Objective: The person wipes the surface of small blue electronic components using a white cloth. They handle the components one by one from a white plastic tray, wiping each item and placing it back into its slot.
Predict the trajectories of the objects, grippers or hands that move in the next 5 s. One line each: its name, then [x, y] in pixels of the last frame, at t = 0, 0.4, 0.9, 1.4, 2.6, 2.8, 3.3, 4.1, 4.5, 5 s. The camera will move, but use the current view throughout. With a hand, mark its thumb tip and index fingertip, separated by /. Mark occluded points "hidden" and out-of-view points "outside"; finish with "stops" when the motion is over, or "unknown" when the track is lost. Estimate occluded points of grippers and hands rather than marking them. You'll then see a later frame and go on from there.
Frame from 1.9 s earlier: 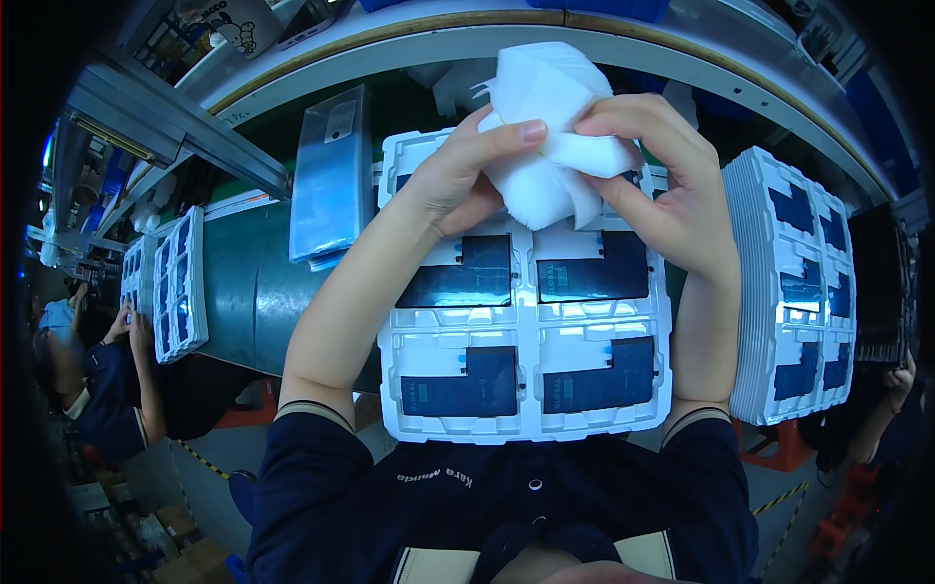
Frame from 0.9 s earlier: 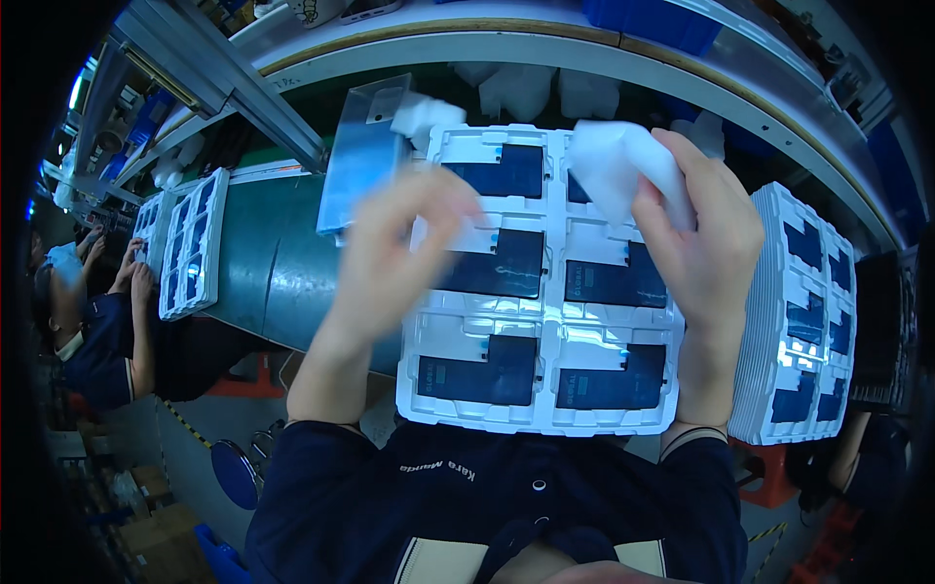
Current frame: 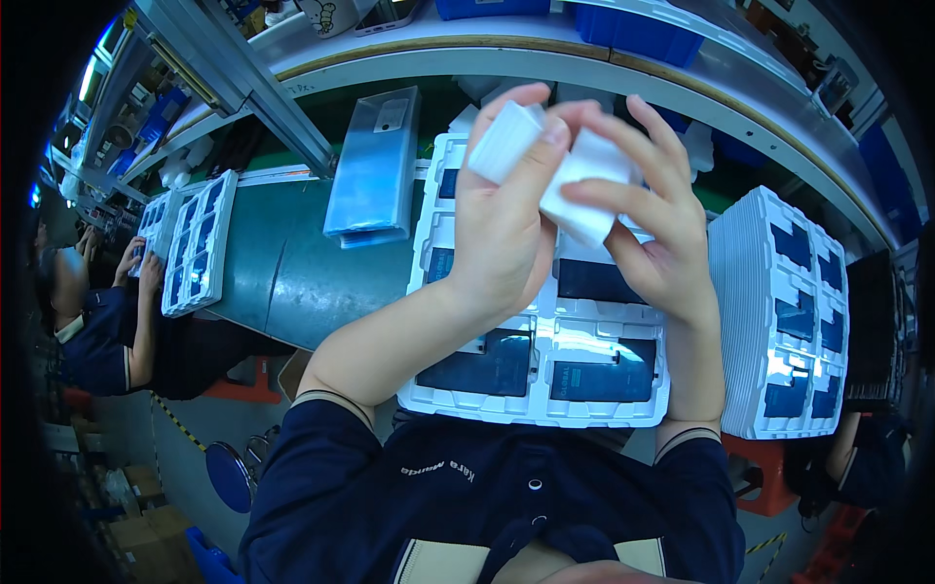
stack of white sheets: [552, 168] [570, 184] [567, 215] [574, 276] [549, 385] [562, 351] [572, 275] [535, 236] [519, 363] [510, 366]
dark blue L-shaped component: [592, 282] [592, 282] [592, 282] [624, 279] [604, 406] [619, 374] [638, 287] [614, 271] [609, 267] [601, 266]
translucent white sheet: hidden hidden hidden [689, 205] [605, 269] [603, 269] hidden hidden hidden hidden
left hand: [557, 126]/[546, 90] [592, 158]/[575, 109] [590, 181]/[583, 149] [570, 286]/[573, 248] [524, 358]/[558, 357] [527, 340]/[565, 334] [563, 282]/[578, 272] [575, 203]/[576, 178] [551, 368]/[566, 343] [541, 378]/[552, 360]
right hand: [605, 210]/[580, 173] [622, 188]/[603, 157] [650, 208]/[640, 188] [724, 234]/[730, 217] [625, 277]/[628, 264] [631, 282]/[633, 264] [675, 260]/[688, 230] [634, 258]/[650, 226] [643, 237]/[651, 222] [606, 249]/[623, 229]

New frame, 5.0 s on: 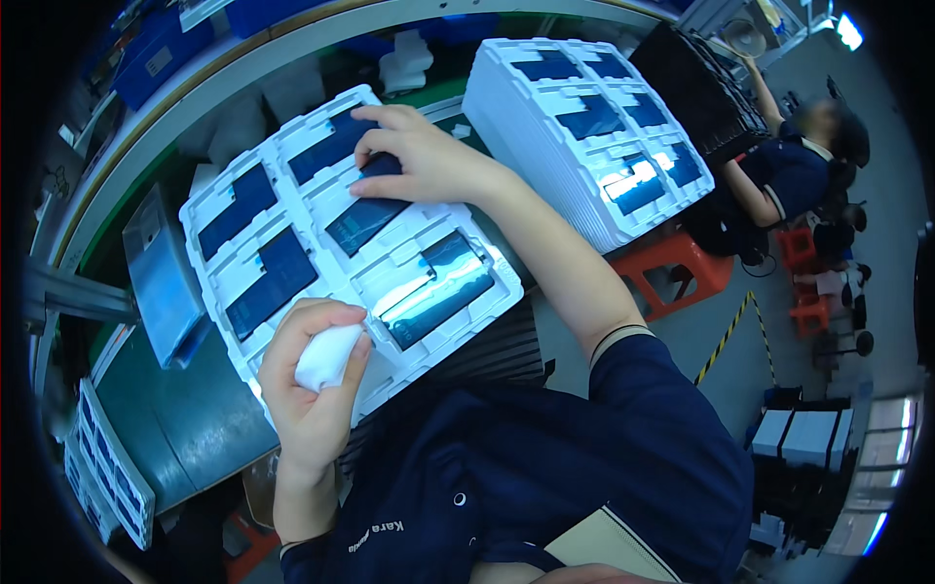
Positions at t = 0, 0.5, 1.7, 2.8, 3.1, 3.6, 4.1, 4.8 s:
stack of white sheets: [329, 356] [348, 356] [357, 332] [430, 442] [450, 468] [446, 414] [394, 326] [415, 322]
dark blue L-shaped component: [438, 298] [438, 298] hidden [448, 287] [501, 414] [491, 382] [452, 283] [461, 285]
translucent white sheet: hidden hidden hidden [485, 192] [425, 312] [418, 302] [416, 272] [416, 272]
left hand: [366, 344]/[357, 322] [376, 347]/[371, 320] [336, 311]/[326, 285] [417, 346]/[402, 335] [428, 452]/[427, 440] [423, 411]/[419, 401] [395, 318]/[391, 300] [403, 324]/[406, 299]
right hand: [361, 194]/[367, 167] [351, 177]/[380, 153] [405, 321]/[399, 266] [532, 185]/[536, 158] [455, 281]/[445, 256] [451, 285]/[430, 256] [561, 254]/[567, 221] [540, 255]/[537, 245]

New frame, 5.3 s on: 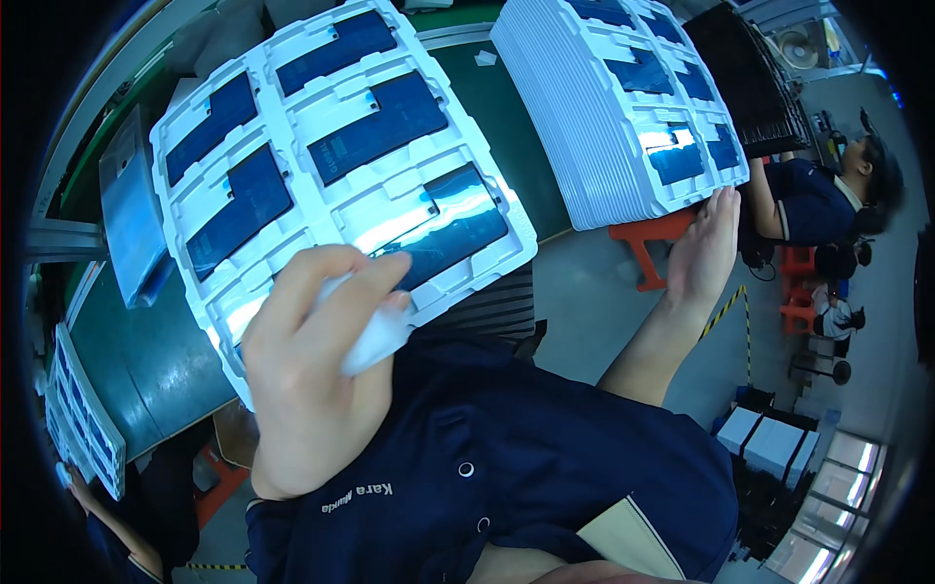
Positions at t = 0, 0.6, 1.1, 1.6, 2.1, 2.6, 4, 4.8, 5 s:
stack of white sheets: [373, 333] [149, 363] [130, 378] [146, 363] [195, 332] [196, 334] [266, 365] [280, 452] [286, 447]
white plastic tray of components: [662, 79] [661, 75] [669, 58] [598, 54] [296, 172] [311, 192] stops
dark blue L-shaped component: [441, 237] [421, 248] [421, 248] [421, 248] hidden hidden hidden hidden hidden
dark blue L-shaped component: [676, 158] [676, 158] [656, 153] [637, 148] [296, 311] [289, 332] [296, 319] [339, 420] [343, 411]
dark blue L-shaped component: [640, 74] [640, 74] [603, 56] [563, 41] [227, 198] [231, 222] stops
dark blue L-shaped component: [600, 10] [600, 10] outside outside [206, 114] [217, 126] stops
dark blue L-shaped component: [662, 28] [662, 28] [637, 17] [611, 8] [311, 37] [335, 48] stops
dark blue L-shaped component: [694, 83] [694, 83] [677, 73] [658, 63] [317, 112] [304, 167] stops
dark blue L-shaped component: [723, 149] [723, 149] [718, 151] [713, 153] [419, 218] [412, 253] stops
translucent white sheet: hidden hidden hidden hidden hidden hidden [276, 246] [270, 345] [275, 345]
translucent white sheet: hidden hidden hidden hidden hidden hidden [259, 171] [254, 287] [261, 299]
left hand: [377, 303]/[388, 263] [163, 303]/[147, 291] [132, 319]/[122, 300] [151, 324]/[140, 309] [212, 313]/[178, 269] [209, 318]/[162, 282] [280, 375]/[248, 350] [287, 438]/[269, 434] [291, 433]/[274, 429]
right hand: [735, 192]/[722, 167] [786, 213]/[750, 203] [774, 156]/[759, 140] [720, 188]/[700, 155] [441, 282]/[386, 274] [413, 371]/[394, 382] [325, 195]/[319, 181] [294, 288]/[296, 274] [298, 289]/[294, 271]

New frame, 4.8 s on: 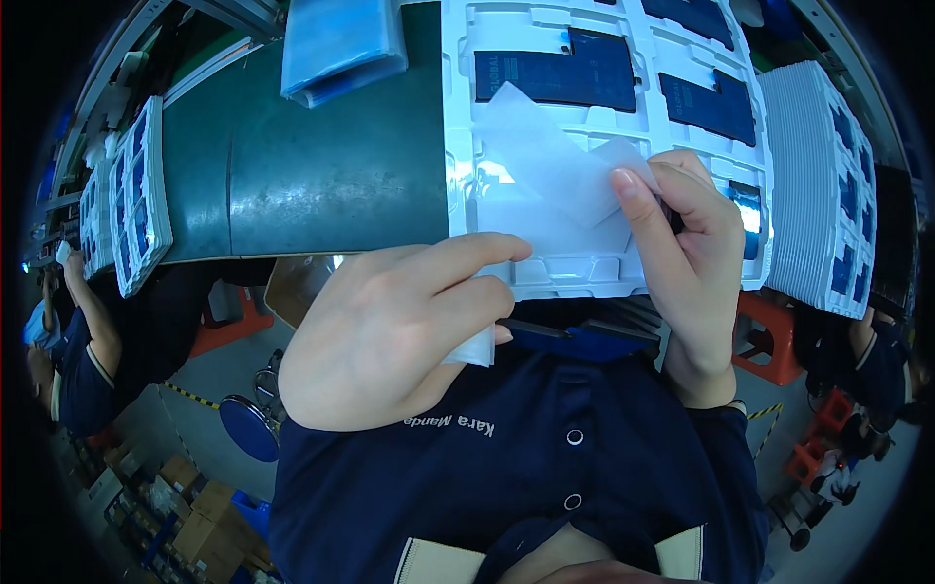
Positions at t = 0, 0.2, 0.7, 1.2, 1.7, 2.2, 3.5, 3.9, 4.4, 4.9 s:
stack of white sheets: [475, 345] [480, 341] [474, 225] [485, 100] [471, 100] [456, 173] outside outside outside outside
dark blue L-shaped component: [584, 340] [585, 332] [589, 215] [566, 228] stops
dark blue L-shaped component: [558, 77] [558, 77] [558, 77] [558, 77] [600, 87] [575, 194] [560, 82] stops
translucent white sheet: [544, 222] [545, 225] [543, 181] hidden hidden hidden hidden hidden hidden hidden
translucent white sheet: [552, 153] [549, 170] [690, 93] [678, 25] [578, 34] [546, 63] hidden hidden hidden hidden
left hand: [490, 331]/[480, 318] [491, 327]/[481, 314] [501, 233]/[506, 212] [482, 109]/[502, 61] [489, 113]/[481, 83] [460, 173]/[470, 157] outside unknown
right hand: [617, 187]/[611, 174] [613, 189]/[609, 171] [728, 154]/[726, 128] [729, 44]/[712, 20] [645, 32]/[640, 14] [603, 85]/[612, 59] outside outside outside outside

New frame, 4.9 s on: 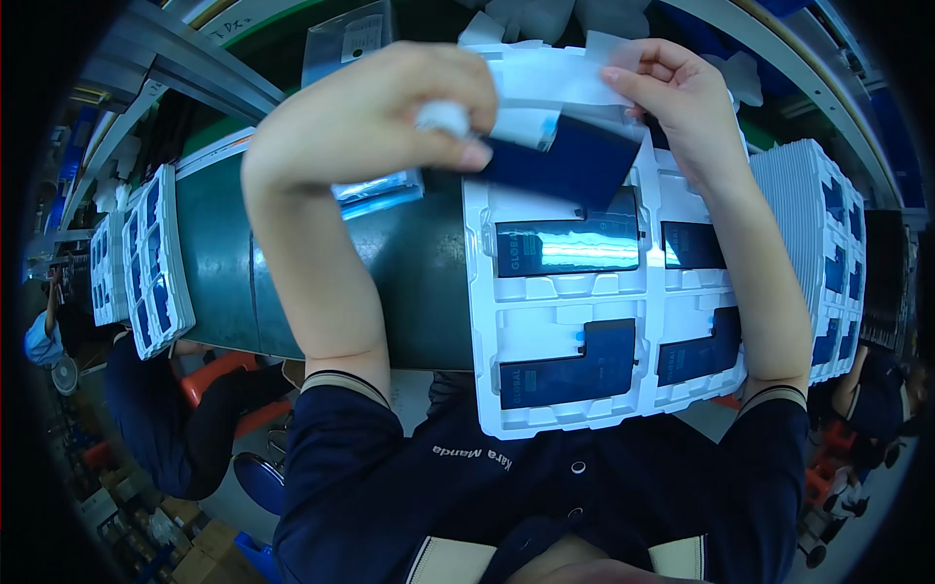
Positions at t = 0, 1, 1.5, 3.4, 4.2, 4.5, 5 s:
stack of white sheets: [443, 120] [478, 66] [531, 54] [644, 164] [660, 43] [694, 97] [693, 98]
dark blue L-shaped component: [562, 165] [553, 98] [567, 113] stops
dark blue L-shaped component: [657, 134] [657, 134] [657, 134] [701, 210] [701, 138] stops
left hand: [470, 165]/[468, 135] [514, 97]/[494, 90] outside [657, 184]/[647, 169] [693, 78]/[677, 27] [739, 63]/[722, 38] [715, 59]/[707, 30]
right hand: [609, 78]/[609, 65] [651, 68]/[652, 28] [643, 86]/[620, 36] [706, 133]/[702, 111] [736, 98]/[726, 70] [725, 124]/[708, 73] [748, 106]/[737, 87]

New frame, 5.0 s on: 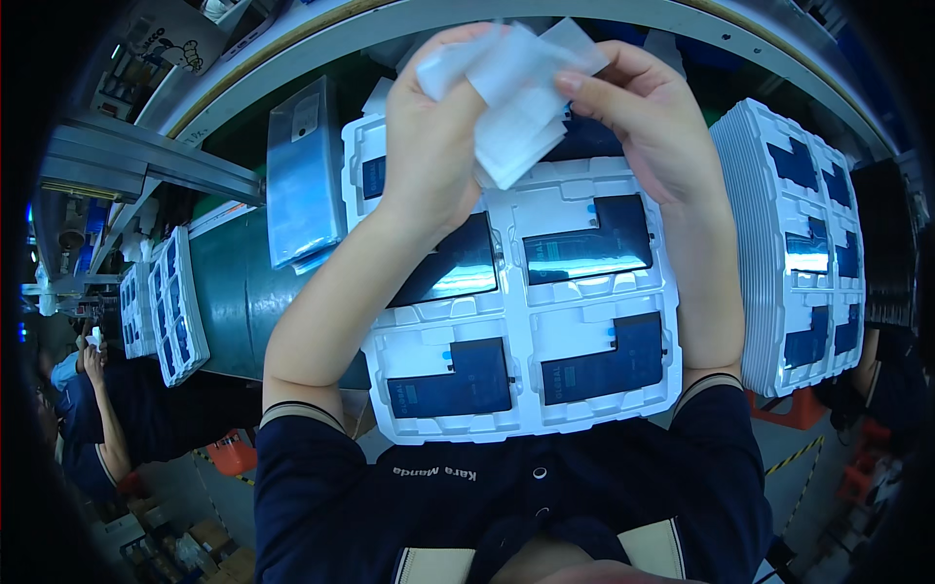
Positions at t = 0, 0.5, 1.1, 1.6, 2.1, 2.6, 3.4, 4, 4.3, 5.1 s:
stack of white sheets: [500, 109] [558, 272] [525, 372] [533, 348] [544, 247] [464, 369] [507, 396] [583, 381] [563, 489] [544, 431]
dark blue L-shaped component: [590, 248] [606, 242] [598, 371] [610, 352] [606, 243] [587, 246] stops
dark blue L-shaped component: [603, 368] [603, 368] [603, 368] [603, 368] [603, 368] [603, 368] [603, 368] [620, 363] [620, 460] [624, 408]
translucent white sheet: [548, 61] [638, 126] [577, 227] [573, 236] hidden hidden hidden hidden hidden hidden
translucent white sheet: hidden hidden hidden hidden hidden hidden [560, 416] [687, 337] [639, 361] [594, 369]
left hand: [499, 61]/[498, 33] [538, 275]/[536, 239] [496, 356]/[531, 344] [501, 344]/[541, 328] [544, 256]/[547, 231] [479, 343]/[506, 251] [501, 368]/[510, 324] [573, 394]/[560, 360] [555, 468]/[551, 459] [554, 428]/[556, 404]
right hand: [570, 88]/[563, 73] [671, 150]/[670, 128] [617, 229]/[617, 198] [613, 237]/[612, 203] [665, 213]/[672, 181] [629, 329]/[649, 264] [605, 396]/[619, 353] [736, 335]/[749, 320] [689, 327]/[702, 306] [696, 333]/[715, 305]

